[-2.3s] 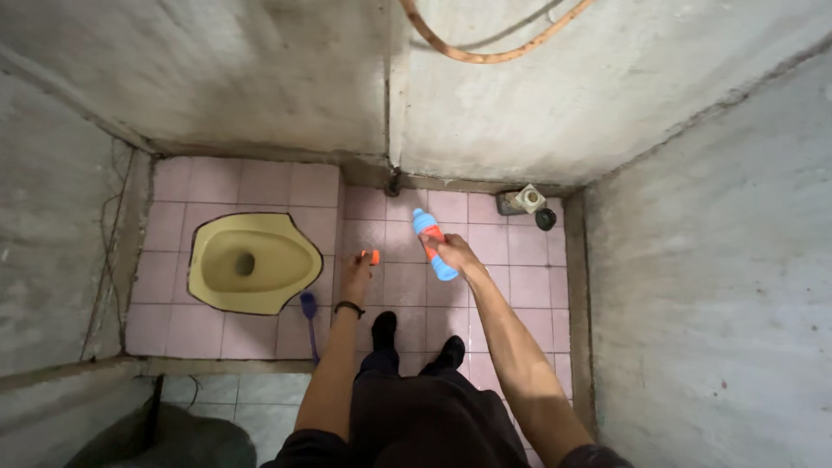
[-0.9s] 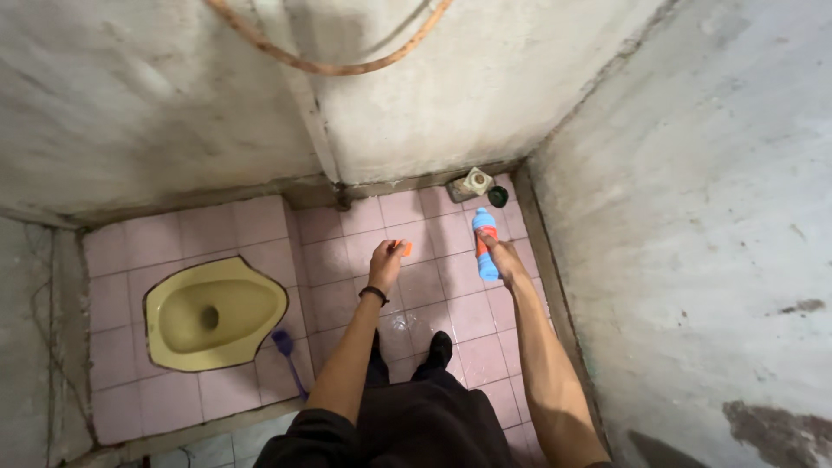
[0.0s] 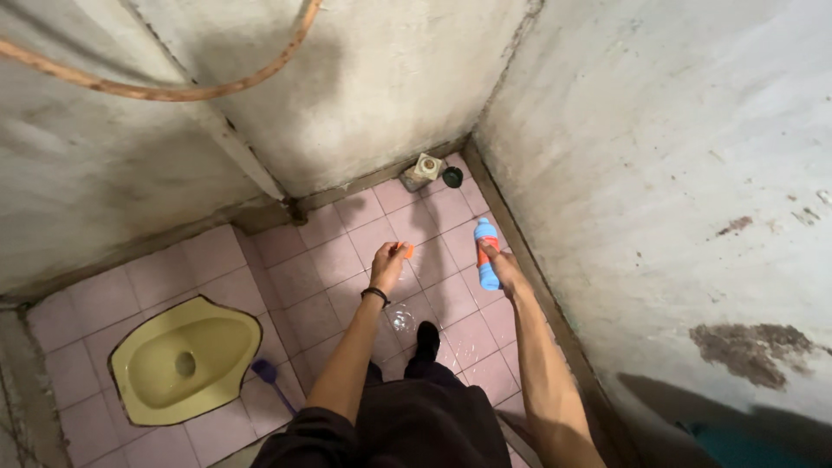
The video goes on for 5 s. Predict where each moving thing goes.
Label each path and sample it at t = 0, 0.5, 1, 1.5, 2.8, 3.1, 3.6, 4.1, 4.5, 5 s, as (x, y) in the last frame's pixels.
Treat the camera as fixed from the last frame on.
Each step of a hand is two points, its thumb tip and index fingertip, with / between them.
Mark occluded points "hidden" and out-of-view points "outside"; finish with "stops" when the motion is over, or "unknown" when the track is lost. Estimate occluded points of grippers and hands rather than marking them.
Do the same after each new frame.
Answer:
blue cleaner bottle with red label: (487, 254) (502, 282) (508, 310) (511, 345) (493, 323) (471, 297) (468, 311) (477, 338) (468, 350) (448, 358)
orange bottle cap: (407, 251) (418, 259) (421, 279) (437, 302) (436, 293) (406, 285) (414, 277) (431, 292) (430, 310) (416, 319)
left hand: (406, 244)/(405, 249) (417, 252)/(414, 257) (422, 273)/(419, 276) (440, 294)/(435, 298) (436, 286)/(434, 289) (405, 279)/(404, 280) (411, 272)/(413, 270) (430, 292)/(432, 284) (431, 316)/(431, 297) (410, 319)/(414, 297)
right hand: (483, 241)/(482, 259) (499, 270)/(495, 291) (507, 298)/(499, 317) (513, 334)/(504, 345) (490, 315)/(486, 321) (468, 291)/(466, 299) (465, 310)/(463, 306) (472, 355)/(476, 325) (463, 373)/(467, 336) (443, 378)/(443, 342)

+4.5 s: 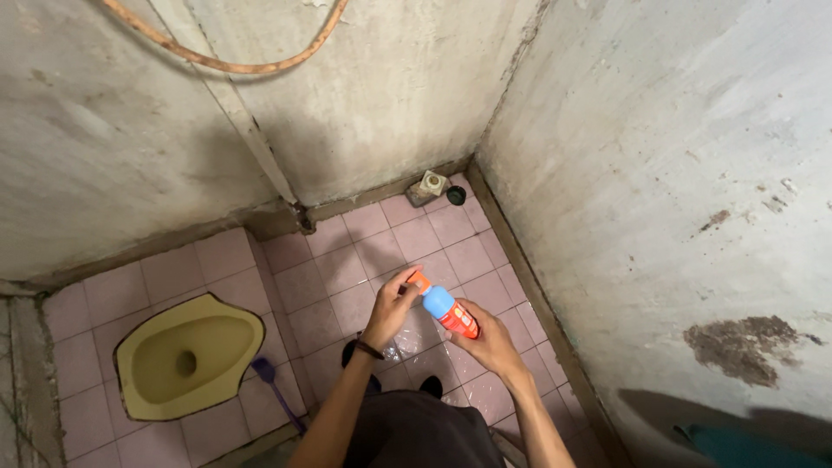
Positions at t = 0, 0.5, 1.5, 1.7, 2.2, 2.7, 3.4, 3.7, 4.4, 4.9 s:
blue cleaner bottle with red label: (451, 315) (433, 322) (422, 300) (422, 297) (420, 298) (416, 298) (418, 301) (423, 301) (424, 299) (432, 308)
orange bottle cap: (419, 281) (402, 283) (387, 268) (385, 267) (385, 267) (381, 269) (382, 271) (388, 271) (392, 267) (396, 268)
left hand: (419, 285)/(420, 269) (397, 281)/(402, 263) (378, 261)/(384, 255) (377, 261)/(383, 252) (377, 260)/(384, 257) (376, 258)/(377, 251) (375, 253)/(379, 255) (381, 264)/(387, 257) (390, 259)/(394, 257) (391, 265)/(401, 254)
right hand: (445, 335)/(452, 303) (426, 339)/(429, 309) (418, 319)/(418, 288) (417, 317)/(417, 287) (415, 318)/(414, 287) (412, 319)/(411, 288) (415, 323)/(415, 289) (418, 323)/(418, 289) (417, 319)/(418, 285) (433, 313)/(423, 295)

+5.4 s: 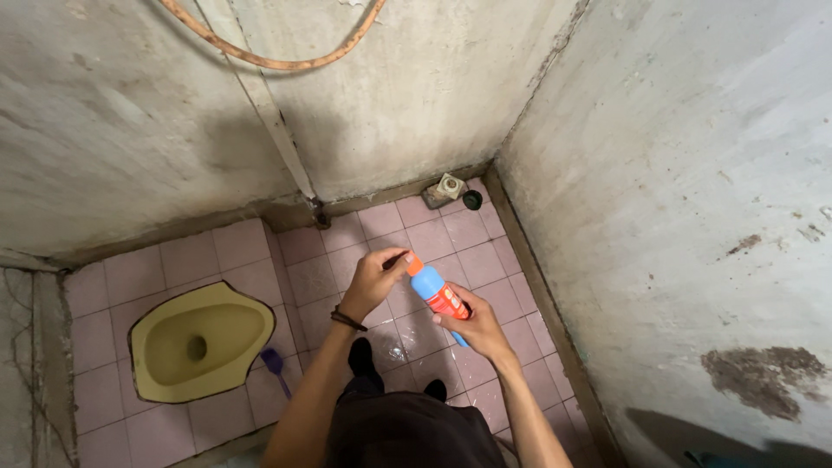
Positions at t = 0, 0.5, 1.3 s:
blue cleaner bottle with red label: (442, 299) (432, 298) (414, 296)
orange bottle cap: (413, 265) (402, 266) (382, 274)
left hand: (410, 258)/(412, 256) (397, 263)/(402, 257) (377, 272)/(379, 261)
right hand: (434, 318)/(435, 285) (426, 319)/(430, 284) (410, 318)/(412, 282)

